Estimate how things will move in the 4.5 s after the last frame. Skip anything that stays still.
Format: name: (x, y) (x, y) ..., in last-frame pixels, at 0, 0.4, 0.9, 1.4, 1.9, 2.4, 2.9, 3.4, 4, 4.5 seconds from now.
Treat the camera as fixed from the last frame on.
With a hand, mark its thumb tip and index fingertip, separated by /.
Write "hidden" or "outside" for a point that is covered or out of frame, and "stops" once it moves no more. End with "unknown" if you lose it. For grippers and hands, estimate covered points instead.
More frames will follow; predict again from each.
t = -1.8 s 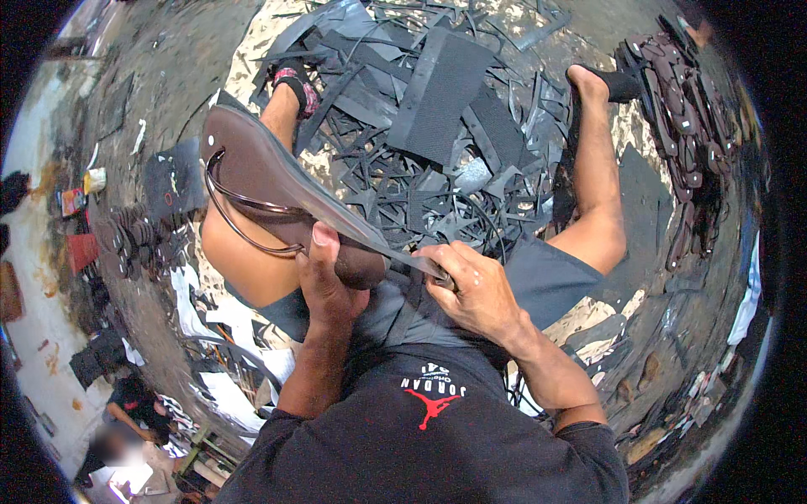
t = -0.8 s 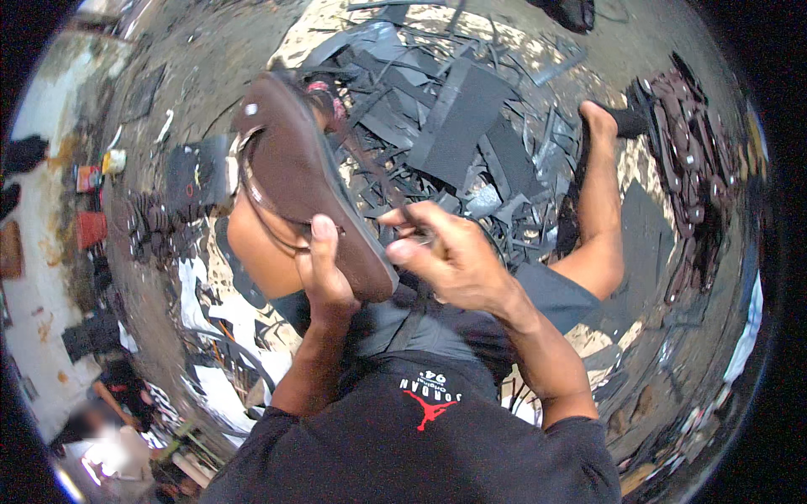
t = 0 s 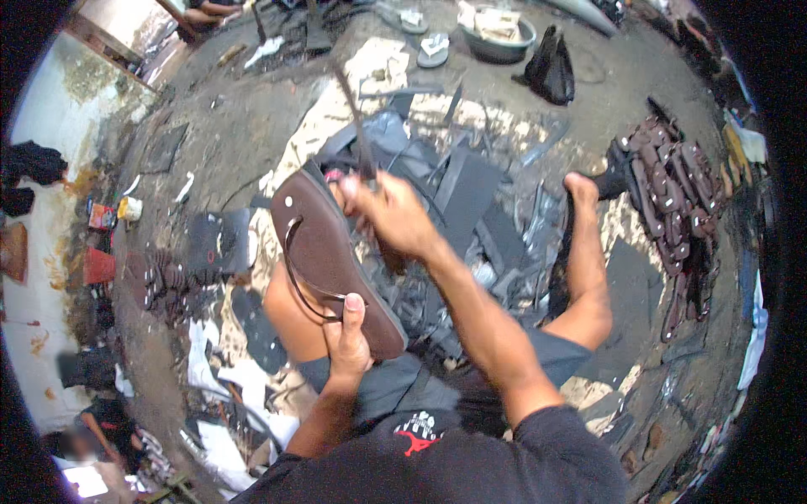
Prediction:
brown flip-flop with black rubber sole: (334, 262) (362, 308) (357, 354) (349, 346) (381, 359) (403, 361) (333, 249) (345, 286) (562, 214) hidden
brown flip-flop with black rubber sole: (464, 199) (464, 199) (464, 199) (464, 199) (464, 199) (464, 199) (464, 199) (464, 199) (463, 199) (419, 201)
long knife with wooden handle: (362, 141) (386, 213) (381, 323) (336, 269) (390, 330) (369, 338) (443, 282) (411, 304) (605, 248) (538, 256)
left hand: (356, 300)/(352, 279) (301, 268)/(318, 241) (317, 294)/(325, 283) (335, 307)/(328, 285) (391, 355)/(389, 334) (419, 365)/(423, 345) (331, 292)/(355, 259) (342, 298)/(359, 283) (465, 249)/(445, 224) (424, 217)/(425, 204)
right hand: (340, 195)/(345, 197) (377, 287)/(385, 261) (411, 339)/(402, 321) (379, 307)/(368, 280) (458, 335)/(441, 316) (436, 334)/(413, 316) (451, 309)/(446, 272) (437, 331)/(424, 300) (581, 255)/(561, 246) (511, 278)/(513, 264)

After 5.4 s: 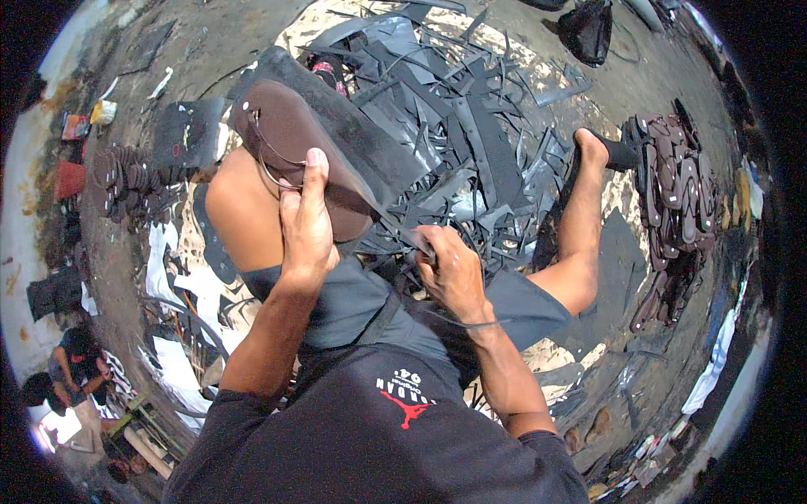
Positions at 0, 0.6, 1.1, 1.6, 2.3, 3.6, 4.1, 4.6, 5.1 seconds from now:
brown flip-flop with black rubber sole: (303, 157) (295, 162) (268, 171) (346, 160) (327, 259) (379, 280) (392, 194) (323, 185) (314, 185)
long knife with wooden handle: (378, 212) (304, 125) (359, 99) (446, 71) (362, 238) (319, 234) (586, 110) (418, 240) (341, 176)
left hand: (310, 152)/(319, 144) (306, 166)/(308, 153) (268, 224)/(297, 214) (362, 242)/(356, 190) (291, 172)/(312, 174) (377, 263)/(387, 238) (298, 199)/(354, 176) (333, 198)/(367, 194) (320, 210)/(349, 199)
right hand: (424, 259)/(422, 234) (336, 171)/(336, 149) (328, 65)/(336, 62) (404, 132)/(406, 127) (398, 268)/(394, 245) (423, 224)/(421, 213) (511, 209)/(518, 163) (446, 273)/(443, 244) (393, 220)/(382, 194)

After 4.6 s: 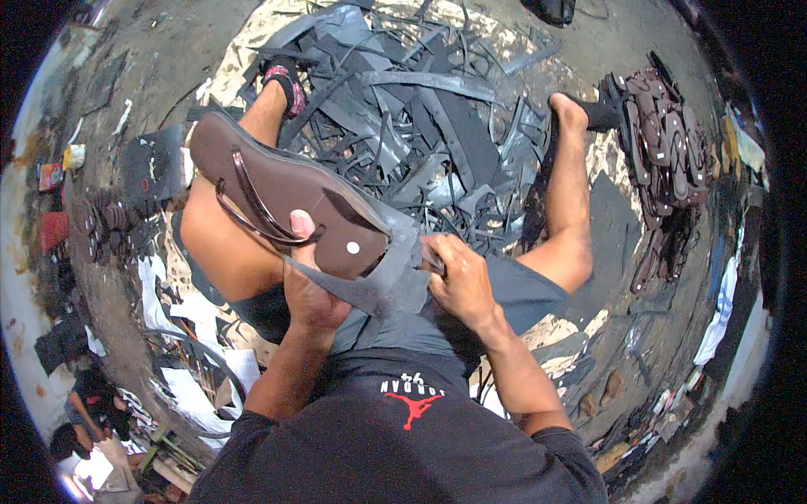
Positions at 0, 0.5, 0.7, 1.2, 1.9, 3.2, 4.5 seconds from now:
brown flip-flop with black rubber sole: (288, 199) (278, 198) (285, 204) (290, 225) (314, 282) (322, 298) (348, 134)
long knife with wooden handle: (393, 239) (300, 189) (283, 180) (301, 161) (341, 120) (286, 242) (423, 134)
left hand: (294, 216)/(330, 203) (283, 231)/(315, 210) (288, 243)/(310, 214) (274, 260)/(310, 241) (290, 224)/(309, 211) (358, 278)/(363, 266) (337, 179)/(360, 183)
right hand: (427, 268)/(420, 240) (361, 226)/(345, 201) (338, 209)/(327, 188) (277, 75)/(276, 59) (334, 230)/(338, 194) (370, 222)/(344, 211) (409, 173)/(400, 187)

